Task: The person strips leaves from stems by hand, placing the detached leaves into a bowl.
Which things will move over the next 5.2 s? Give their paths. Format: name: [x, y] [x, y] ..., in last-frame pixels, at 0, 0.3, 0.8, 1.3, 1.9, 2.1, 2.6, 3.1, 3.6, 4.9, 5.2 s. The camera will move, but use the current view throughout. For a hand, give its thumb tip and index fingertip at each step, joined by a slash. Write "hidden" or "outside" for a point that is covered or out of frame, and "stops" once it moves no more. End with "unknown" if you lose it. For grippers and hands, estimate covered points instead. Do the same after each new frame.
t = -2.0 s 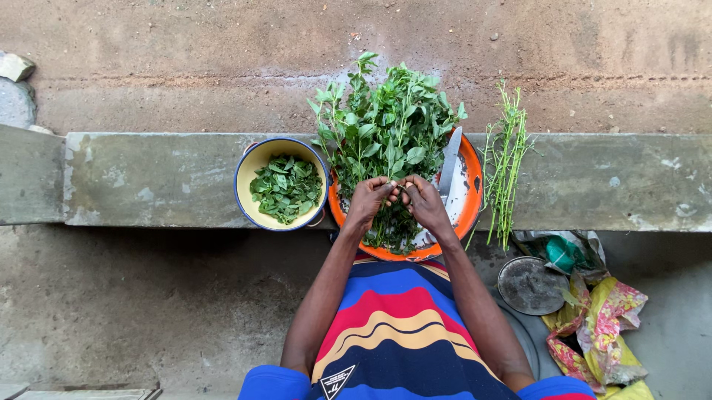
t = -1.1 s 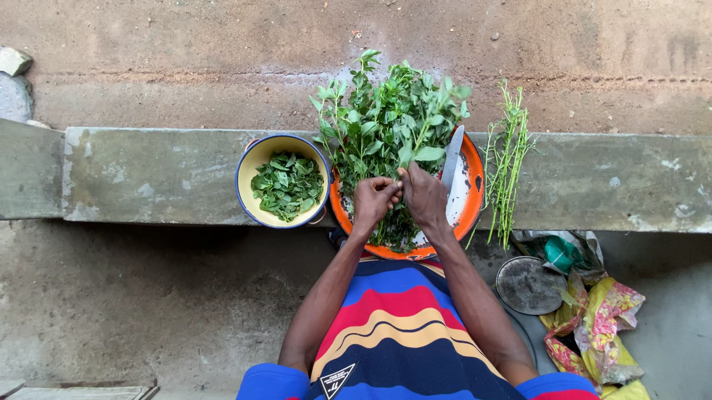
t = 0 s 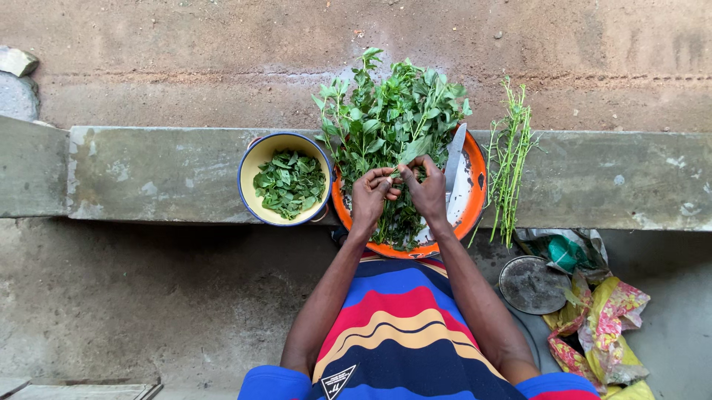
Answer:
leafy green stem: [423, 127] [427, 130] [429, 131] [427, 135] [434, 134] [429, 135] [430, 135] [440, 134] [433, 135] [434, 143] [431, 141]
right hand: [400, 167]/[407, 169] [395, 179]/[396, 171] [408, 157]/[409, 174] [408, 171]/[408, 182] [427, 164]/[420, 175] [424, 178]/[419, 178] [407, 169]/[405, 180] [411, 176]/[406, 186] [414, 170]/[413, 181] [413, 164]/[419, 177] [429, 162]/[420, 169]

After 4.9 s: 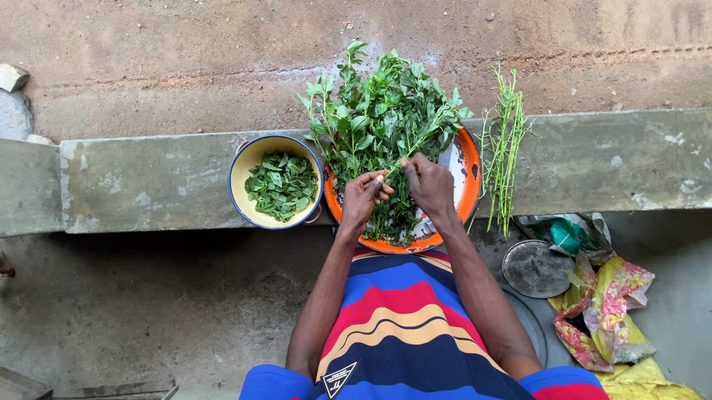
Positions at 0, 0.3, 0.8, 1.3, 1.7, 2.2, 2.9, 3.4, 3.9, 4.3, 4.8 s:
leafy green stem: [424, 137] [422, 135] [432, 138] [418, 129] [411, 113] [388, 137] [393, 139] [392, 140] [396, 140] [394, 144] [401, 142]
left hand: [381, 180]/[387, 172] [374, 179]/[381, 173] [382, 176]/[389, 167] [372, 175]/[380, 161] [373, 171]/[379, 160] [378, 175]/[374, 162] [392, 175]/[397, 175] [390, 177]/[393, 172] [392, 181]/[395, 176] [396, 181]/[396, 186] [398, 183]/[400, 189]
right hand: [404, 160]/[411, 173] [421, 157]/[412, 165] [402, 160]/[404, 175] [430, 147]/[432, 162] [419, 156]/[410, 164] [392, 171]/[395, 168] [398, 177]/[399, 187] [419, 171]/[408, 169] [400, 174]/[404, 181] [425, 168]/[421, 177] [409, 180]/[412, 189]

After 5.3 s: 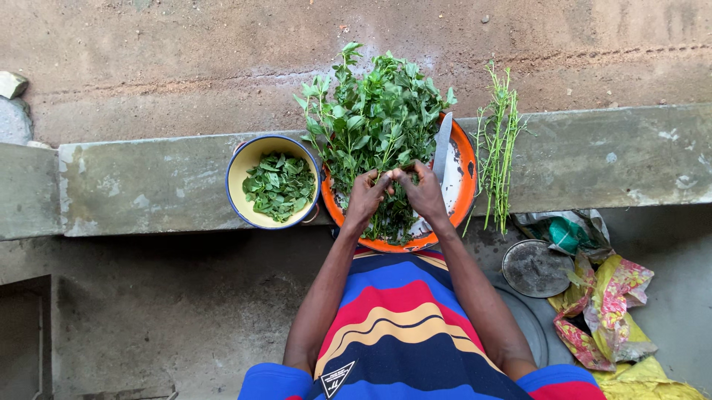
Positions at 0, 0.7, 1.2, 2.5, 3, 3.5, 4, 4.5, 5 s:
leafy green stem: [388, 141] [383, 140] [379, 146] [372, 139] [387, 138] [387, 136] [389, 134] [401, 136] [390, 134]
left hand: [390, 174]/[395, 178] [389, 177]/[389, 174] [390, 178]/[388, 175] [380, 179]/[380, 178] [373, 183]/[377, 189] [377, 178]/[381, 187] [374, 179]/[376, 169] [380, 177]/[385, 160] [380, 174]/[380, 157]
right hand: [397, 172]/[398, 175] [418, 177]/[407, 173] [391, 167]/[396, 184] [416, 152]/[410, 164] [391, 163]/[382, 167] [388, 160]/[392, 180] [377, 167]/[385, 182] [401, 156]/[394, 169] [386, 161]/[384, 175]

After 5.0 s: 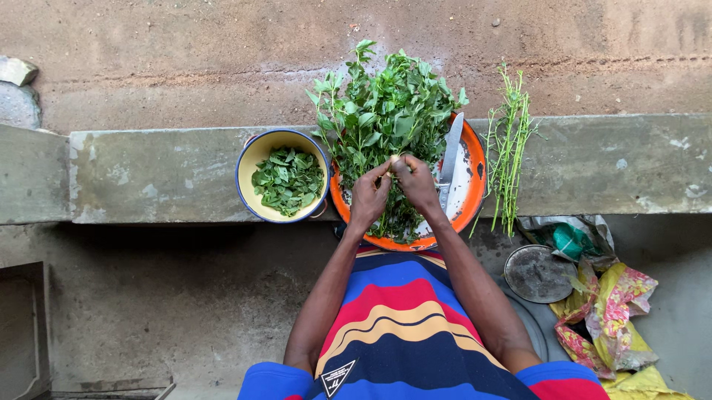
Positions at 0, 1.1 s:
left hand: [390, 171]/[391, 154] [386, 162]/[394, 171]
right hand: [396, 159]/[394, 172] [407, 140]/[405, 152]

